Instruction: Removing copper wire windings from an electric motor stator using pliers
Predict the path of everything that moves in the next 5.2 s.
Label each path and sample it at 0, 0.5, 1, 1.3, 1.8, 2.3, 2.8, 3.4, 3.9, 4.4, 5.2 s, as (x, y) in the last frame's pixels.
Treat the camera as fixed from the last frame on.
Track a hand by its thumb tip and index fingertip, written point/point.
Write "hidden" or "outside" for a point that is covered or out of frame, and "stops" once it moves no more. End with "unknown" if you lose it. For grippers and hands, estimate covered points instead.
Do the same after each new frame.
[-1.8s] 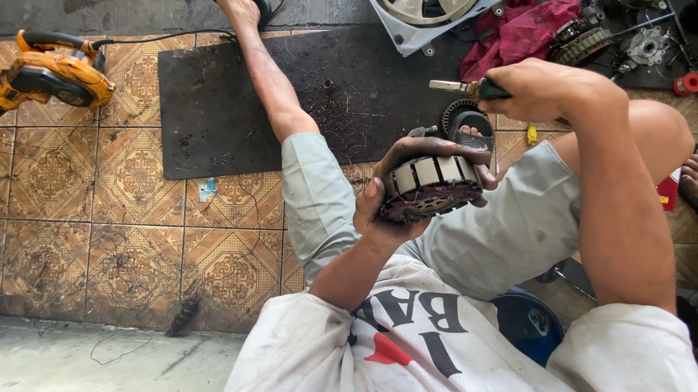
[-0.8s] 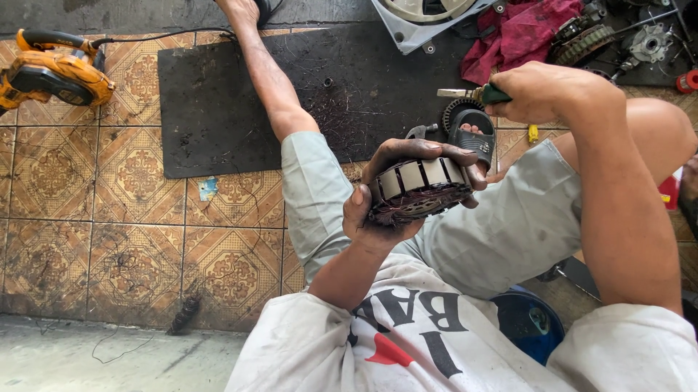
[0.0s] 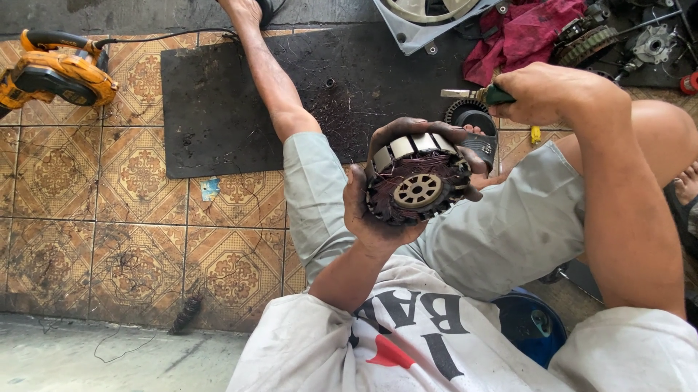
motor stator with copper windings: (416, 180) (414, 174) (413, 163) (396, 151) (397, 148) (402, 136) (395, 137) (374, 141) (382, 142) (388, 147) (389, 154)
yellow and green handled pliers: (486, 96) (481, 96) (491, 77) (497, 147) (471, 155) (462, 155) (457, 156) (482, 130) (452, 167) (457, 169) (457, 184)
left hand: (356, 164)/(415, 124) (350, 172)/(404, 120) (359, 174)/(397, 109) (353, 170)/(380, 104) (365, 172)/(385, 106) (369, 173)/(388, 103) (352, 162)/(382, 104) (317, 153)/(356, 97) (343, 168)/(375, 108) (350, 189)/(379, 121) (350, 198)/(384, 132)
right hand: (501, 114)/(517, 105) (497, 116)/(511, 105) (495, 103)/(500, 101) (516, 173)/(495, 168) (493, 179)/(479, 179) (486, 176)/(473, 178) (475, 179)/(479, 177) (500, 169)/(474, 154) (472, 186)/(458, 186) (478, 192)/(464, 188) (486, 203)/(454, 189)

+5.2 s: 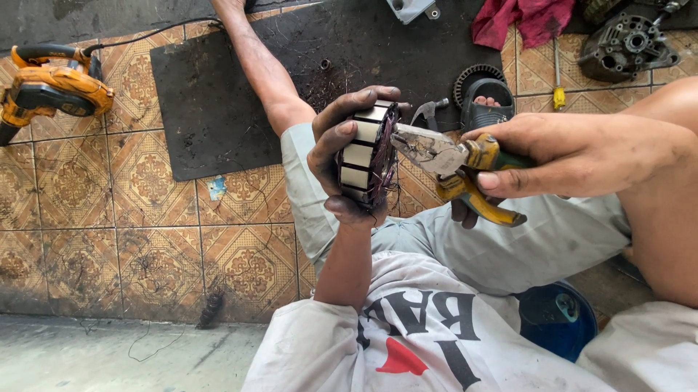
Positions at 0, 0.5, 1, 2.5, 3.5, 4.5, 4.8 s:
motor stator with copper windings: (368, 155) (368, 142) (373, 142) (376, 127) (366, 136) (368, 129) (369, 129)
yellow and green handled pliers: (462, 164) (467, 144) (473, 141) (465, 137) stops
left hand: (329, 208)/(358, 130) (287, 174)/(348, 90) (284, 191)/(346, 89) (313, 171)/(361, 81) (282, 155)/(353, 82) (308, 165)/(362, 84) (308, 152)/(361, 84)
right hand: (495, 187)/(460, 169) (499, 176)/(468, 170) (503, 169)/(478, 167) (476, 171)/(466, 158) (483, 175)/(475, 145) (466, 173)/(469, 148) (460, 174)/(465, 167)

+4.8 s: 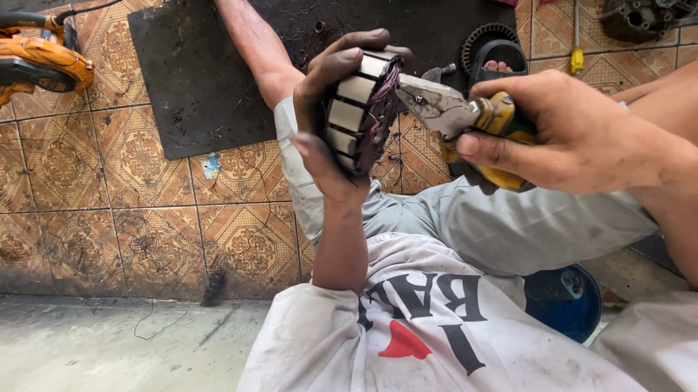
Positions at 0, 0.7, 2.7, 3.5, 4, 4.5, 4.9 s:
motor stator with copper windings: (363, 113) (356, 103) (350, 94) (352, 111) (335, 108) (349, 96) (332, 94)
yellow and green handled pliers: (474, 120) (458, 115) (625, 14) (455, 115) (430, 119) (449, 91) (446, 98)
left hand: (295, 141)/(353, 60) (298, 111)/(350, 48) (282, 65)/(343, 27) (298, 122)/(350, 58) (286, 121)/(325, 56) (294, 85)/(343, 38) (268, 75)/(321, 34)
right hand: (465, 159)/(471, 151) (465, 147)/(466, 136) (604, 33)/outside (457, 145)/(461, 126) (435, 182)/(428, 130) (470, 113)/(457, 70) (447, 137)/(452, 104)

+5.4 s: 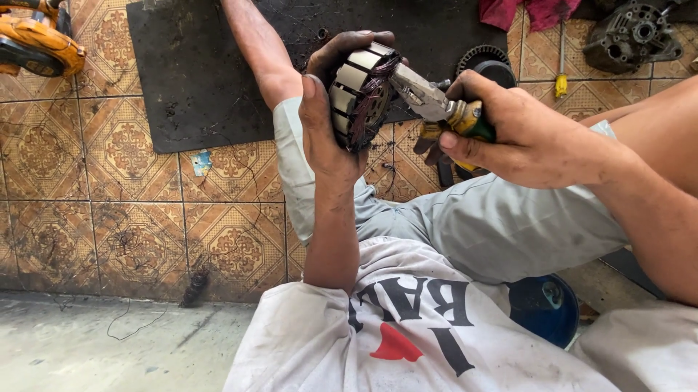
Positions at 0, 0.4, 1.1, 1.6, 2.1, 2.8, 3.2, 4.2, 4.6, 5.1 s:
motor stator with copper windings: (364, 96) (368, 93) (353, 89) (369, 94) (375, 93) (374, 99) (377, 82) (378, 67) (361, 57) (349, 68)
yellow and green handled pliers: (447, 114) (449, 111) (518, 59) (453, 112) (452, 125) (452, 138) (465, 116) (472, 109) (467, 120) (454, 85)
left hand: (309, 84)/(359, 42) (313, 87)/(360, 38) (297, 62)/(347, 26) (317, 85)/(362, 37) (328, 95)/(370, 45) (317, 74)/(372, 50) (311, 96)/(372, 47) (364, 47)/(375, 45) (369, 59)/(355, 32) (367, 58)/(320, 13)
right hand: (446, 147)/(453, 118) (443, 145)/(448, 119) (506, 98)/(511, 43) (449, 146)/(454, 119) (452, 151)/(435, 135) (467, 160)/(435, 140) (465, 139)/(442, 113) (459, 144)/(469, 116) (453, 153)/(465, 129) (442, 111)/(455, 99)

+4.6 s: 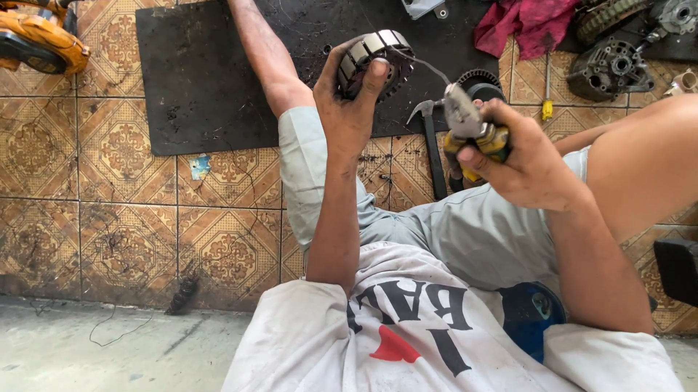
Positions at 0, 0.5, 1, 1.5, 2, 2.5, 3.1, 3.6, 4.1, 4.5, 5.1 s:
motor stator with copper windings: (375, 66) (363, 76) (360, 81) (378, 85) (393, 99) (389, 79) (378, 98) (422, 98) (408, 56) (354, 45) (354, 60)
yellow and green handled pliers: (471, 130) (460, 96) (448, 117) (457, 136) (454, 126) (442, 143) (413, 174) (478, 78) (456, 108) (444, 132) (427, 128)
left hand: (384, 68)/(369, 44) (379, 68)/(340, 24) (375, 72)/(320, 31) (406, 95)/(372, 61) (416, 111)/(380, 88) (390, 57)/(358, 44) (334, 69)/(354, 66) (421, 99)/(432, 74) (417, 71)/(404, 48) (364, 55)/(342, 35) (362, 75)/(329, 40)
right hand: (458, 160)/(469, 137) (448, 120)/(460, 110) (446, 145)/(436, 122) (477, 156)/(440, 128) (468, 133)/(440, 112) (437, 172)/(434, 148) (412, 196)/(414, 171) (466, 99)/(471, 67) (443, 136)/(449, 113) (443, 163)/(450, 142) (445, 147)/(432, 108)

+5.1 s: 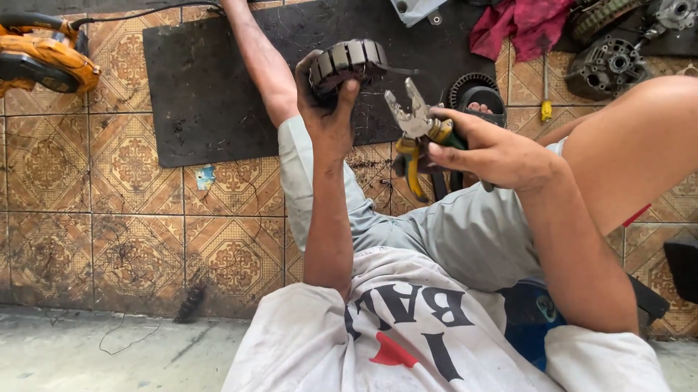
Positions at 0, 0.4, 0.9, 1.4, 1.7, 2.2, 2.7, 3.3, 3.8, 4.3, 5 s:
motor stator with copper windings: (348, 71) (369, 89) (370, 92) (374, 92) (357, 76) (347, 64) (367, 80) (383, 74) (366, 88) (373, 80) (366, 85)
yellow and green handled pliers: (421, 134) (427, 149) (436, 142) (436, 135) (425, 144) (437, 123) (425, 146) (424, 131) (438, 129) (434, 142) (428, 149)
left hand: (356, 85)/(323, 53) (377, 111)/(347, 69) (380, 114)/(354, 73) (385, 110)/(358, 66) (363, 88)/(339, 56) (336, 73)/(342, 56) (354, 81)/(369, 60) (366, 78)/(392, 59) (349, 98)/(354, 74) (354, 89)/(372, 63) (354, 100)/(361, 68)
right hand: (438, 152)/(425, 116) (448, 170)/(425, 132) (436, 175)/(426, 151) (428, 159)/(437, 120) (416, 168)/(424, 128) (427, 154)/(439, 115) (429, 171)/(423, 141) (419, 152)/(418, 127) (425, 145)/(427, 123) (433, 159)/(423, 140) (428, 163)/(417, 142)

